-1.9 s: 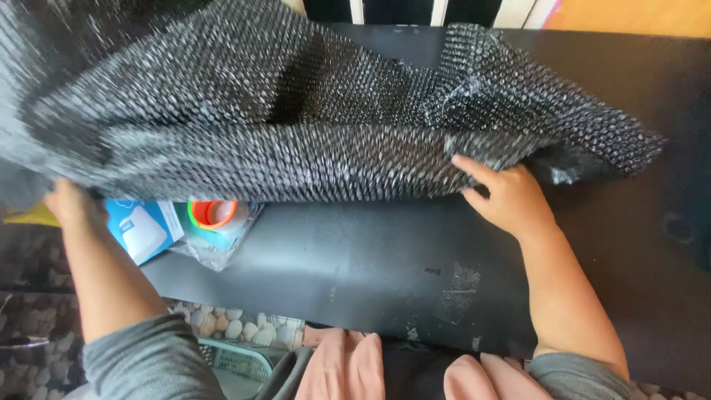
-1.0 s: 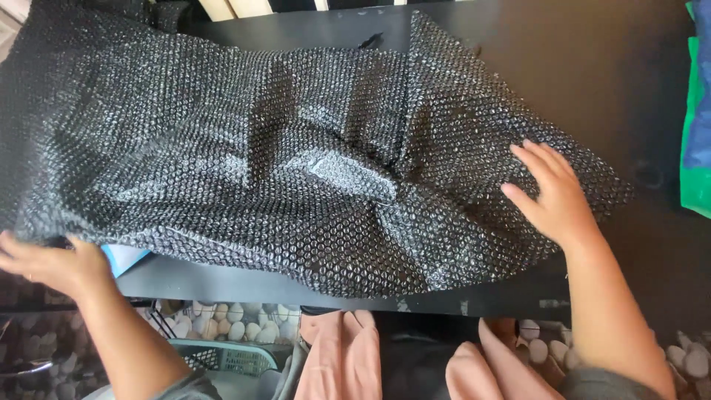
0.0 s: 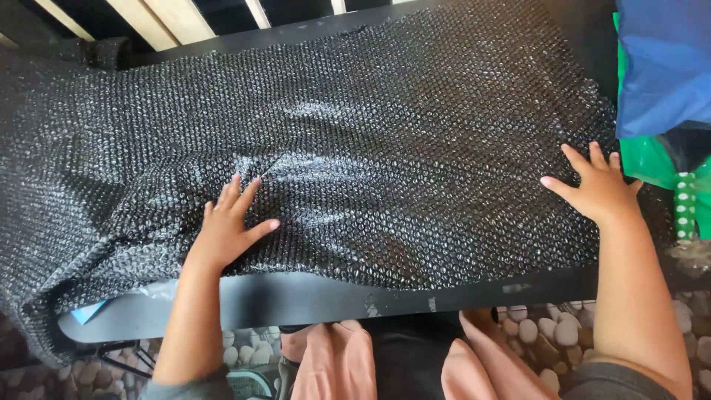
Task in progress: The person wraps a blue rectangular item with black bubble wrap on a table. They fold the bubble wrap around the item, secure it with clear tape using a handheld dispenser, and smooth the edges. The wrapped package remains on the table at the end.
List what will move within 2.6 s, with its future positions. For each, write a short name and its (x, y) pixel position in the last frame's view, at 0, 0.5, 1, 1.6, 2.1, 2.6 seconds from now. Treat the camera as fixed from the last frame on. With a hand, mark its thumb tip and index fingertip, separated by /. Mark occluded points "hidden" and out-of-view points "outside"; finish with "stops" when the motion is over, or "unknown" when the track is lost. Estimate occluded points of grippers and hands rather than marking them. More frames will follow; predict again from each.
black bubble wrap sheet: (317, 167) (272, 190) (287, 194) (254, 216) stops
blue rectangular fabric bag: (667, 67) (632, 59) (573, 76) (502, 152) (485, 153) (474, 155)
left hand: (277, 222)/(259, 178) (154, 302)/(133, 303) (136, 295)/(133, 305) (46, 392)/outside (375, 209)/(356, 177) (371, 197)/(373, 180)
right hand: (544, 178)/(565, 146) (648, 127)/(651, 109) (577, 121)/(565, 106) (498, 244)/(493, 223) unknown

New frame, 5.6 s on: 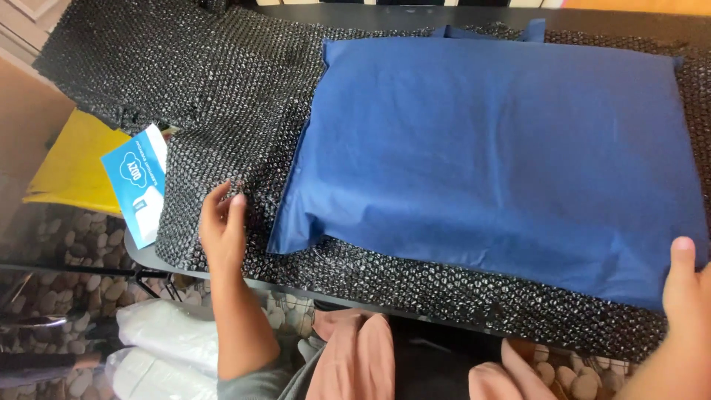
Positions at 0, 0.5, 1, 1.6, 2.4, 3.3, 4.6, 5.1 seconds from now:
black bubble wrap sheet: (261, 144) (261, 144) (236, 168) (230, 170) (344, 175) (373, 157) (368, 84) (379, 81)
blue rectangular fabric bag: hidden (507, 162) (539, 131) stops
left hand: (242, 199)/(235, 184) (303, 199)/(299, 178) (170, 242)/(155, 247) (139, 236)/(133, 231) (381, 262)/(385, 258) (374, 284)/(366, 291) outside outside

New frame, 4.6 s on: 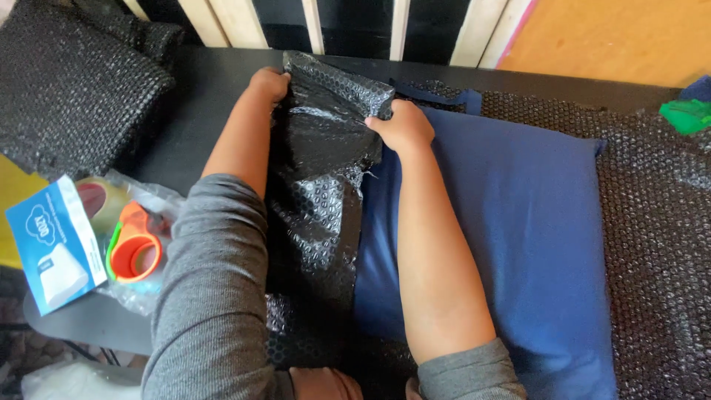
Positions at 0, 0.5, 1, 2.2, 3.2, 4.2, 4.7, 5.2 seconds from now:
black bubble wrap sheet: (317, 189) (324, 193) (298, 242) (294, 259) (296, 238) (281, 213) (276, 211) (276, 223)
blue rectangular fabric bag: (500, 239) (500, 239) (500, 239) (500, 239) (459, 240) (456, 249) stops
left hand: (287, 74)/(281, 72) (272, 52)/(271, 51) (322, 193)/(304, 148) (301, 338)/(278, 262) (302, 328)/(278, 262) (287, 342)/(262, 258) (307, 361)/(303, 288) (308, 360)/(301, 291)
right hand: (368, 118)/(390, 127) (385, 116)/(407, 61) (381, 132)/(401, 106) unknown

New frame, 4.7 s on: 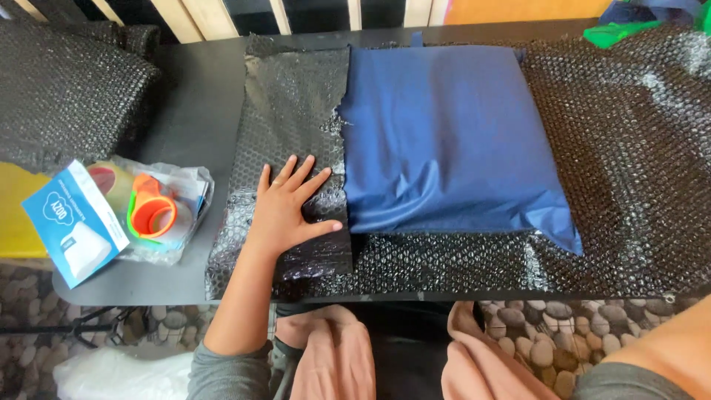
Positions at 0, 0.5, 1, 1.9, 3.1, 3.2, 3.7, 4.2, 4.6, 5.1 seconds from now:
black bubble wrap sheet: (291, 139) (291, 144) (372, 180) (401, 184) (408, 157) (401, 155) (392, 141) (407, 144) (421, 184) (423, 174)
left hand: (342, 229)/(329, 170) (342, 229)/(328, 174) (314, 218)/(321, 178) (314, 200)/(313, 172) (347, 204)/(341, 175) (347, 199)/(342, 172) (341, 192)/(341, 166) (340, 193)/(342, 166) (341, 203)/(348, 181) (360, 237)/(348, 192)
right hand: (689, 249)/(670, 265) (645, 216)/(638, 218) (366, 279)/(341, 238) (537, 306)/(563, 278) (523, 53)/(542, 62) (522, 63)/(517, 55) (507, 49)/(527, 48) (424, 154)/(423, 114) (379, 248)/(373, 209) (434, 252)/(443, 242)

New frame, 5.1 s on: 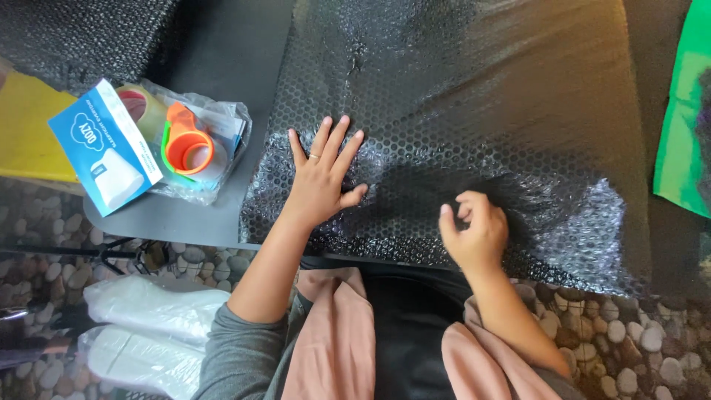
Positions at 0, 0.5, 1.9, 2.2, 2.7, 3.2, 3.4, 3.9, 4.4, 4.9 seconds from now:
black bubble wrap sheet: (450, 117) (446, 84) (444, 78) stops
orange tape dispenser: (188, 144) (188, 144) (235, 181) (402, 201) (407, 198) (417, 192) (416, 192) (420, 192) (423, 214) (414, 223)
left hand: (369, 183)/(363, 133) (365, 150)/(364, 100) (279, 222)/(218, 168) (400, 249)/(392, 175) (406, 240)/(396, 168) (410, 229)/(395, 187) (415, 229)/(401, 225) (414, 228)/(397, 225) (417, 250)/(390, 235) (403, 257)/(375, 245)
right hand: (444, 208)/(456, 200) (443, 178)/(463, 150) (467, 215)/(471, 214) (469, 206)/(475, 195) (420, 183)/(437, 156) (438, 178)/(436, 183) (441, 180)/(442, 187) (440, 197)/(450, 197) (461, 219)/(470, 229) (478, 199)/(497, 205)

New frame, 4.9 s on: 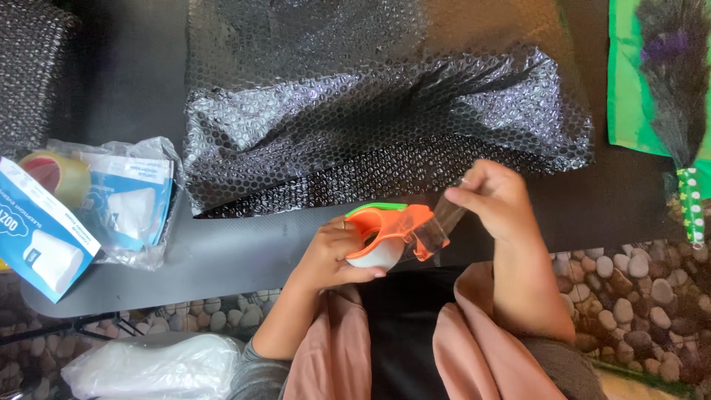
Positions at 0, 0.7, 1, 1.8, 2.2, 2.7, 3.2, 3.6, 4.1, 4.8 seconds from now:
black bubble wrap sheet: (383, 78) (383, 78) (383, 78) (401, 16) (402, 16) (406, 17) (396, 23) (399, 25) (393, 23) (402, 20)
orange tape dispenser: (389, 233) (349, 264) (90, 214) (120, 217) stops
strip of clear tape: (444, 217) (415, 217) (450, 144) outside outside outside outside outside outside outside
left hand: (385, 274)/(355, 265) (338, 288)/(317, 268) (145, 229)/(121, 264) (283, 63)/(287, 59) (269, 15)/(278, 55) (284, 50)/(297, 30) (280, 47)/(293, 41) (280, 45)/(297, 40) (283, 51)/(300, 42) (285, 50)/(303, 43)
right hand: (450, 192)/(470, 193) (416, 207)/(434, 209) (456, 177)/(463, 156) (334, 51)/outside (320, 70)/(321, 18) (321, 77)/(321, 12) (319, 10)/outside outside outside (234, 8)/outside

